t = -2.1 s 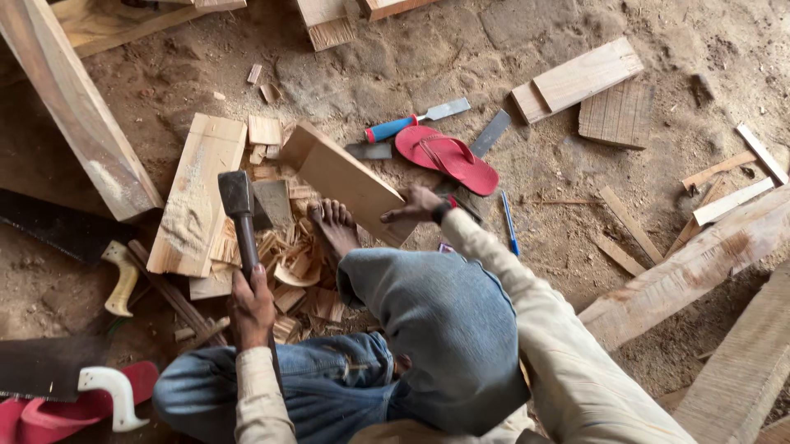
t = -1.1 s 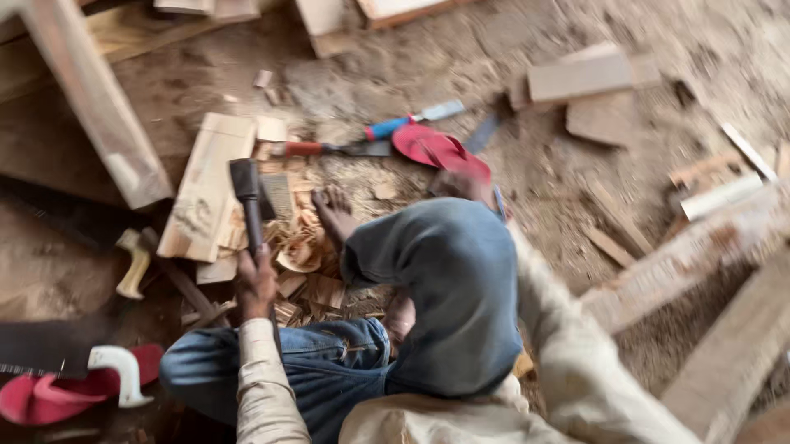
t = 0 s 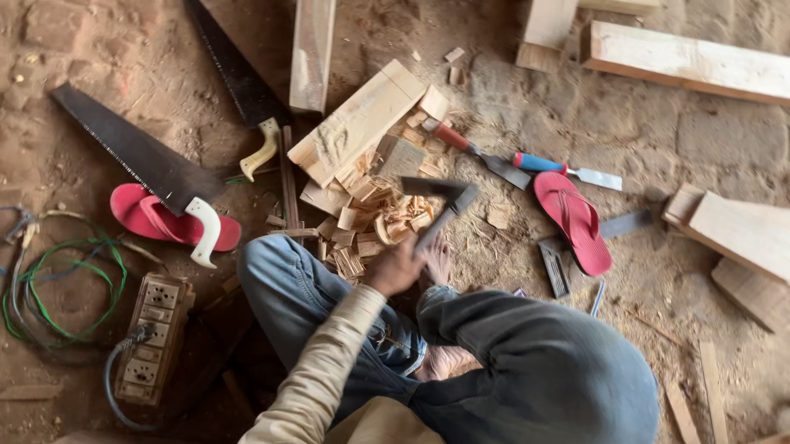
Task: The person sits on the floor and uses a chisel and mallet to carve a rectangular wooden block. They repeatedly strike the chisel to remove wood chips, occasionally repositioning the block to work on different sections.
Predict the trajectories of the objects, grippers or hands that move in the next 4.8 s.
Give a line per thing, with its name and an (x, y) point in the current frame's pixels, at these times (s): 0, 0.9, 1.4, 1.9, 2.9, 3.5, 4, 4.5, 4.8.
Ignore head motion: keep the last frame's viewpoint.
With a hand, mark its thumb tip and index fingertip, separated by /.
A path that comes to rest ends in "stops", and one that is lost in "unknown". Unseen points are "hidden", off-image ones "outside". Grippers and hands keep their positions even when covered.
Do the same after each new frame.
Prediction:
adze with metal head and dark handle: (437, 224) (448, 249) stops
wooden block with saw marks: (358, 122) (366, 131) (371, 132) (373, 131) (378, 127) (380, 132) (380, 75) outside hidden
rectangular wooden block with scored ends: (547, 31) (547, 31) (547, 31) (547, 31) (547, 31) outside (541, 16) (505, 113) (517, 155)
greyish wooden block with scored ends: hidden hidden hidden hidden (500, 98) (482, 101) stops
left hand: (423, 246)/(416, 240) (361, 173)/(322, 141) (368, 169)/(331, 146) (368, 170)/(335, 147) (373, 172)/(340, 142) (383, 168)/(338, 137) (373, 104)/(336, 87) (386, 28)/outside (385, 193)/(379, 186)
right hand: (414, 249)/(424, 223) (546, 80)/(543, 76) unknown

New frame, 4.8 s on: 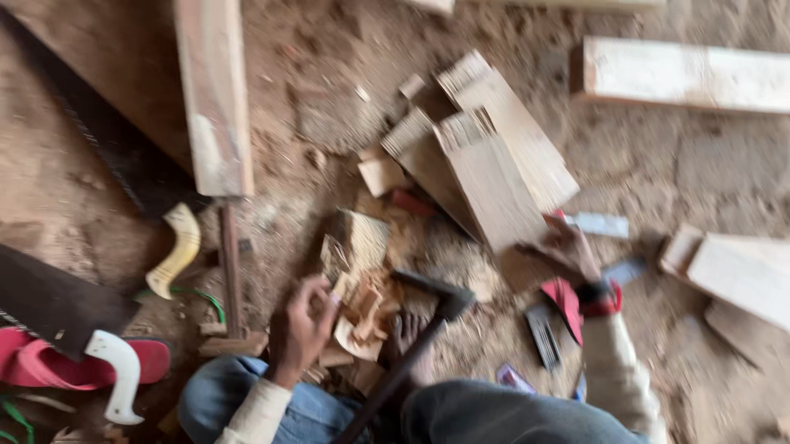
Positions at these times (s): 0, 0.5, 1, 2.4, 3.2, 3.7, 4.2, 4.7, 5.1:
adze with metal head and dark handle: (420, 343) (424, 325) (356, 267) (351, 326) (355, 325) (356, 324) (348, 338) (333, 282) (331, 287)
rectangular wooden block with scored ends: (491, 195) (488, 201) (462, 260) (434, 221) (424, 240) (439, 248) (442, 240) (445, 238) (439, 251)
left hand: (339, 295)/(331, 282) (413, 353)/(405, 327) (362, 278)/(358, 259) (354, 349)/(336, 328) (353, 357)/(333, 331) (351, 366)/(333, 332) (345, 380)/(327, 360) (334, 347)/(334, 335) (327, 345)/(333, 340)
right hand: (521, 247)/(543, 219) (502, 262)/(531, 236) (473, 313)/(507, 291) (425, 220)/(433, 198) (379, 266)/(415, 210) (393, 261)/(426, 237) (401, 256)/(429, 215) (402, 255)/(422, 209) (393, 265)/(428, 243)

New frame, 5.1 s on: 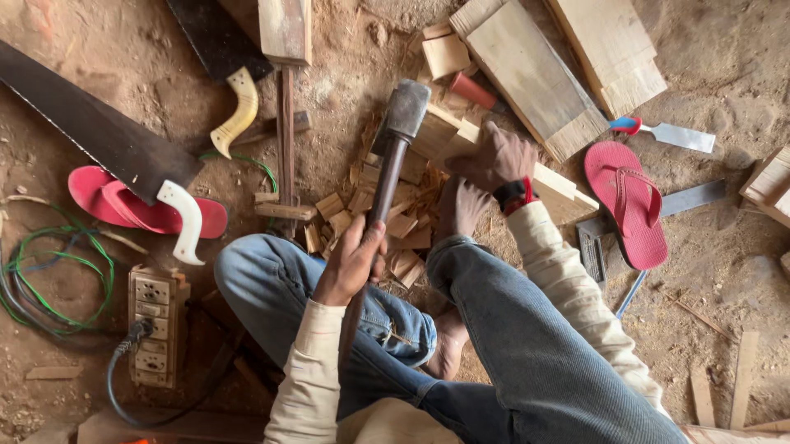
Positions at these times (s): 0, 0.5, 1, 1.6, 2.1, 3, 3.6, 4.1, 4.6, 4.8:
adze with metal head and dark handle: (390, 170) (407, 107) (437, 92) (431, 84) (422, 68) (432, 143) (414, 130) (417, 157) (429, 123) (415, 176)
left hand: (382, 222)/(386, 223) (393, 199)/(394, 198) (413, 186)/(410, 186) (403, 184)/(401, 182) (406, 171)/(405, 171) (423, 187)/(416, 188) (405, 180)/(404, 179) (413, 189)/(405, 184) (407, 192)/(405, 180) (397, 215)/(390, 207)
right hand: (448, 169)/(488, 150) (444, 165)/(487, 148) (443, 163)/(487, 147) (445, 163)/(489, 144) (447, 163)/(488, 143) (446, 163)/(486, 140) (453, 160)/(488, 129) (447, 157)/(491, 136) (452, 158)/(491, 134) (462, 154)/(489, 126)

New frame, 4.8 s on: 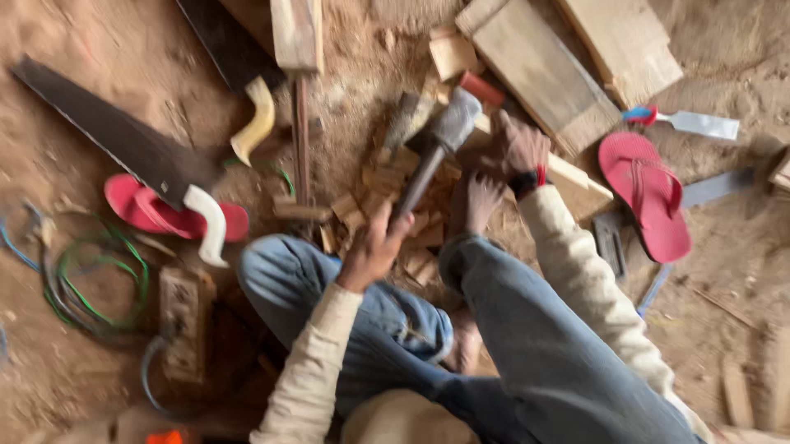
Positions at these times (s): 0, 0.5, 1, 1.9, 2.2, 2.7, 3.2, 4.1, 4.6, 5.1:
adze with metal head and dark handle: (423, 176) (398, 161) (432, 139) (449, 87) (429, 147) (434, 138) (421, 93) (417, 185) (411, 190) (403, 187)
left hand: (407, 215)/(401, 207) (399, 202)/(402, 206) (419, 186)/(425, 189) (420, 175)/(426, 172) (424, 183)/(428, 191) (418, 178)/(423, 174) (404, 168)/(409, 174) (399, 222)/(397, 220) (398, 228)/(398, 238) (399, 228)/(398, 241)
right hand: (472, 153)/(498, 124) (470, 161)/(503, 136) (468, 163)/(510, 144) (467, 163)/(510, 142) (468, 160)/(509, 139) (474, 165)/(511, 140) (467, 162)/(508, 138) (489, 163)/(514, 123) (459, 142)/(455, 128) (458, 143)/(468, 104)

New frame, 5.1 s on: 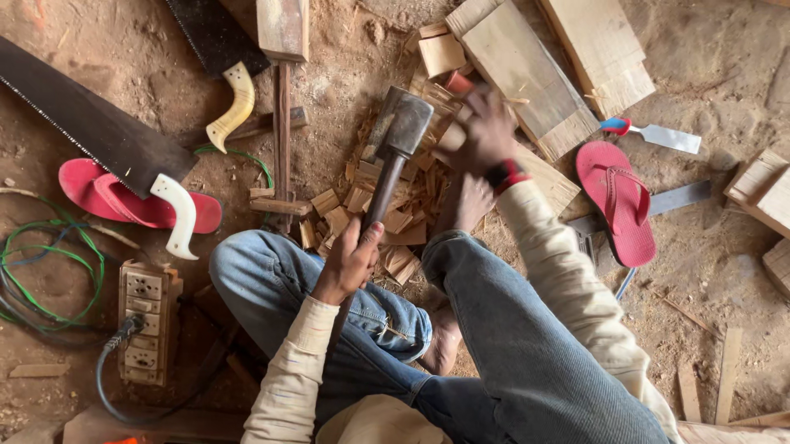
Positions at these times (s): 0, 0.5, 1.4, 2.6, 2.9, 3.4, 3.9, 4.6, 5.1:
adze with metal head and dark handle: (386, 185) (389, 188) (389, 186) (390, 185) (388, 188) (389, 159) (401, 150) (404, 98) (413, 105)
left hand: (381, 226)/(378, 239) (381, 225)/(379, 238) (382, 226)/(380, 238) (383, 226)/(382, 235) (381, 226)/(380, 236) (386, 208)/(384, 215) (399, 191)/(396, 200) (388, 181)/(389, 188) (394, 183)/(399, 184)
right hand: (441, 144)/(452, 106) (431, 148)/(431, 130) (454, 109)/(461, 101) (463, 146)/(480, 101) (447, 159)/(470, 125) (440, 170)/(480, 146) (440, 170)/(475, 138) (439, 171)/(477, 143) (439, 172)/(478, 149)

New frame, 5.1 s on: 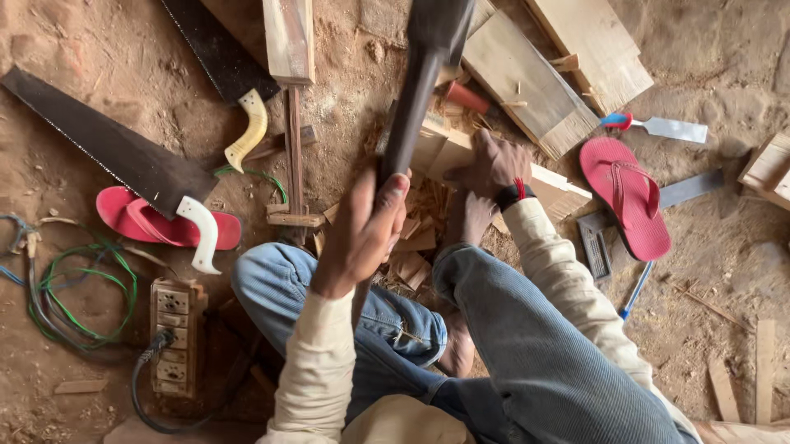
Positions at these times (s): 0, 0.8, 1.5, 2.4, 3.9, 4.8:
adze with metal head and dark handle: (410, 113) (426, 126) (426, 152) (441, 105) (415, 128) (427, 130)
left hand: (397, 187)/(402, 189) (414, 191)/(415, 197) (422, 185)/(420, 194) (408, 201)/(409, 196) (405, 183)/(407, 192) (404, 197)/(406, 203)

